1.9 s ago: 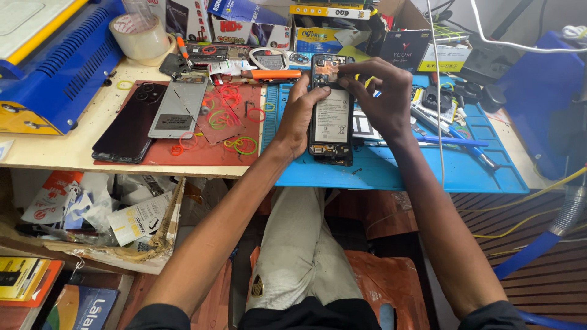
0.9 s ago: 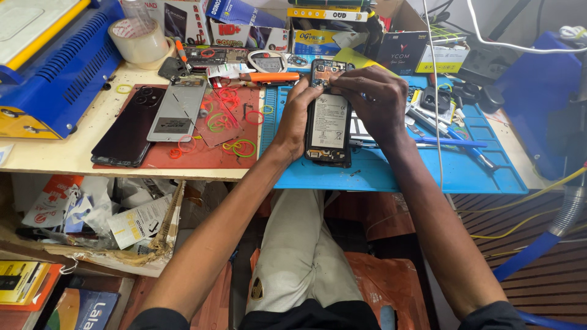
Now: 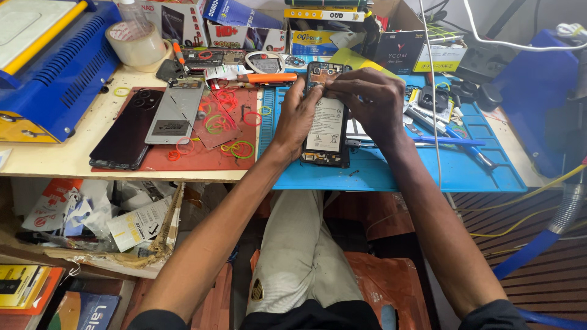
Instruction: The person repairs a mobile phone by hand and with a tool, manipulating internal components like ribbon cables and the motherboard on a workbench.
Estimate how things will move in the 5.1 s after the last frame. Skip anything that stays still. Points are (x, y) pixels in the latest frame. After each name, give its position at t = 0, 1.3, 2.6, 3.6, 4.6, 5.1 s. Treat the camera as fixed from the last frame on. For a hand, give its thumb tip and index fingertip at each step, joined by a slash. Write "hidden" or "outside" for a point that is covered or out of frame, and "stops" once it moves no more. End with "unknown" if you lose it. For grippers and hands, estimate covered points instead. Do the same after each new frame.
opened phone with white battery: (326, 114) (302, 100) (276, 92) (301, 102) (316, 113) (318, 115)
black motherboard cover with camera lenses: (329, 160) (329, 160) (329, 160) (357, 87) hidden hidden
left hand: (321, 88)/(328, 83) (287, 71)/(291, 69) (235, 74)/(268, 52) (255, 66)/(293, 51) (323, 88)/(332, 79) (327, 89)/(332, 79)
right hand: (331, 90)/(329, 81) (335, 85)/(334, 82) (331, 127)/(327, 122) (366, 68)/(364, 63) (346, 116)/(342, 107) (345, 118)/(342, 108)

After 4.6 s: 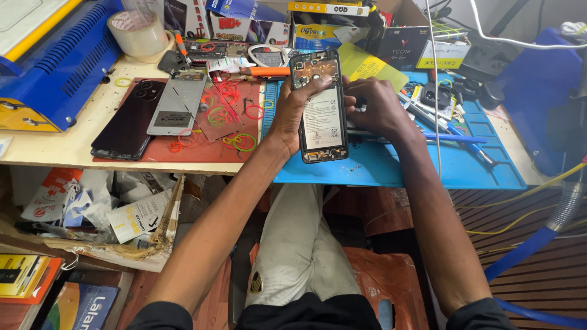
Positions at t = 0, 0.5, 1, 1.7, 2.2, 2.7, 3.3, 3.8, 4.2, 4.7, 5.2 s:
opened phone with white battery: (319, 106) (320, 108) (320, 109) (320, 110) (321, 110) (322, 111) (326, 114) stops
left hand: (327, 80)/(336, 71) (331, 81)/(335, 71) (331, 83)/(336, 71) (329, 80)/(327, 64) (328, 82)/(332, 67) (328, 88)/(325, 63) (333, 99)/(324, 61) (335, 101)/(326, 65) (336, 99)/(318, 54) (334, 99)/(321, 56) (336, 96)/(325, 59)
right hand: (349, 110)/(344, 101) (348, 112)/(345, 102) (350, 113)/(346, 104) (347, 112)/(343, 103) (347, 112)/(345, 104) (354, 77)/(345, 38) (343, 91)/(340, 53) (341, 92)/(342, 59) stops

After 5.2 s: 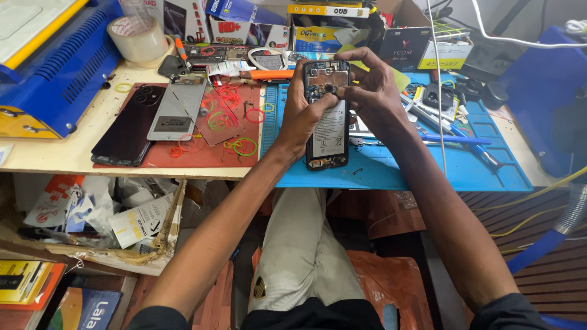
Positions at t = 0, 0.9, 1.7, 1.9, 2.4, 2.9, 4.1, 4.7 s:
opened phone with white battery: (327, 116) (305, 105) (296, 105) (296, 104) (299, 106) (320, 119) (321, 127) (322, 127)
black motherboard cover with camera lenses: hidden (344, 119) (342, 118) (343, 117) (352, 69) (338, 69) (324, 91) (326, 89)
left hand: (333, 99)/(322, 62) (277, 64)/(315, 58) (253, 74)/(275, 41) (253, 74)/(277, 42) (238, 67)/(287, 43) (283, 62)/(333, 61) (296, 62)/(342, 78) (301, 63)/(339, 73)
right hand: (340, 93)/(341, 58) (355, 68)/(348, 69) (339, 132)/(333, 107) (340, 130)/(338, 108) (355, 82)/(365, 69) (345, 89)/(349, 71) (330, 109)/(330, 92) (334, 109)/(329, 93)

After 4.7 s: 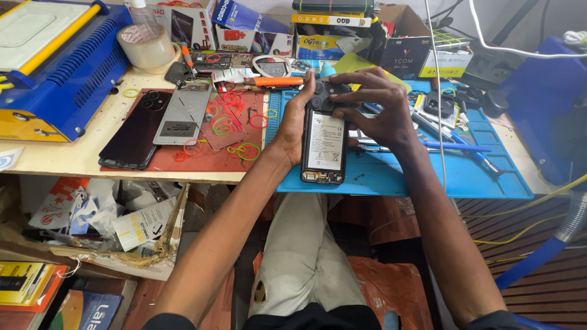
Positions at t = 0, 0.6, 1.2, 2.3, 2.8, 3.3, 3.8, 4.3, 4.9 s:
left hand: (306, 71)/(343, 81) (310, 74)/(340, 73) (313, 74)/(338, 64) (337, 87)/(334, 77) (336, 88)/(339, 75) (330, 84)/(335, 74) (333, 90)/(338, 74) (334, 90)/(335, 72) (338, 89)/(337, 70)
right hand: (338, 116)/(333, 100) (339, 101)/(332, 91) (343, 103)/(338, 79) (349, 102)/(343, 75) (357, 98)/(347, 81) (356, 99)/(340, 82) (355, 101)/(344, 82) (349, 99)/(338, 82) (351, 98)/(344, 81)

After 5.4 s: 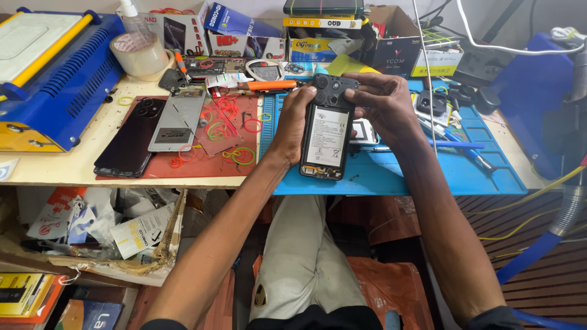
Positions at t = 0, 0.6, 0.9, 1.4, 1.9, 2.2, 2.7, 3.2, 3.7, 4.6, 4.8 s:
opened phone with white battery: (328, 127) (328, 131) (329, 130) (304, 105) (299, 112) (301, 112) (297, 112) (297, 92) (315, 130) (323, 139) (322, 140)
black motherboard cover with camera lenses: (335, 93) (334, 95) (334, 93) (301, 71) (288, 81) (289, 82) (284, 81) (270, 67) (281, 144) (310, 174) (311, 174)
small black bottom speaker cover: hidden hidden hidden (347, 147) (349, 147) (340, 142) (345, 116) (348, 104) (369, 99) (356, 81) (344, 88)
left hand: (313, 89)/(339, 87) (313, 82)/(327, 95) (310, 84)/(327, 89) (285, 72)/(319, 77) (260, 77)/(302, 70) (265, 75)/(302, 71) (252, 75)/(292, 67) (246, 71)/(257, 35) (318, 85)/(353, 94) (321, 90)/(345, 98) (321, 88)/(345, 100)
right hand: (350, 94)/(345, 77) (349, 96)/(343, 79) (351, 94)/(346, 78) (358, 74)/(351, 73) (338, 150)/(337, 134) (341, 142)/(336, 137) (345, 109)/(337, 113) (340, 116)/(339, 116) (358, 111)/(357, 111) (358, 84)/(361, 71) (348, 97)/(349, 85)

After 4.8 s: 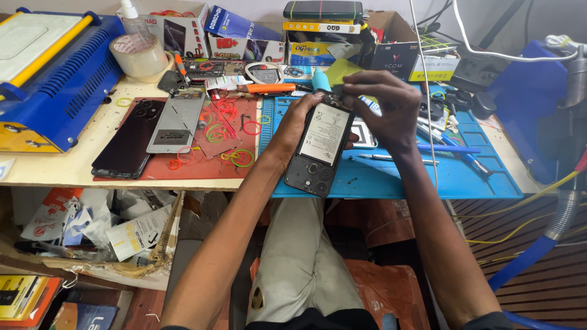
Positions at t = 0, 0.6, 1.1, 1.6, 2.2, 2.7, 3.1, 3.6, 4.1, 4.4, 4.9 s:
small black bottom speaker cover: (342, 92) (328, 98) (330, 98) (365, 89) (339, 92) (325, 100) (327, 99) (328, 100) (334, 100) (332, 98) (329, 98)
left hand: (319, 92)/(343, 103) (309, 86)/(346, 106) (310, 87)/(344, 101) (320, 94)/(343, 99) (304, 80)/(346, 103) (299, 79)/(345, 93) (300, 79)/(345, 93) (311, 86)/(341, 96) (319, 88)/(342, 101) (316, 85)/(338, 102) (326, 94)/(336, 102)
right hand: (346, 100)/(347, 89) (332, 109)/(331, 100) (331, 111)/(330, 99) (366, 88)/(361, 79) (349, 94)/(349, 82) (333, 110)/(337, 101) (333, 109)/(339, 103) (335, 109)/(339, 98) (347, 98)/(341, 86) (354, 100)/(341, 101) (348, 102)/(342, 106)

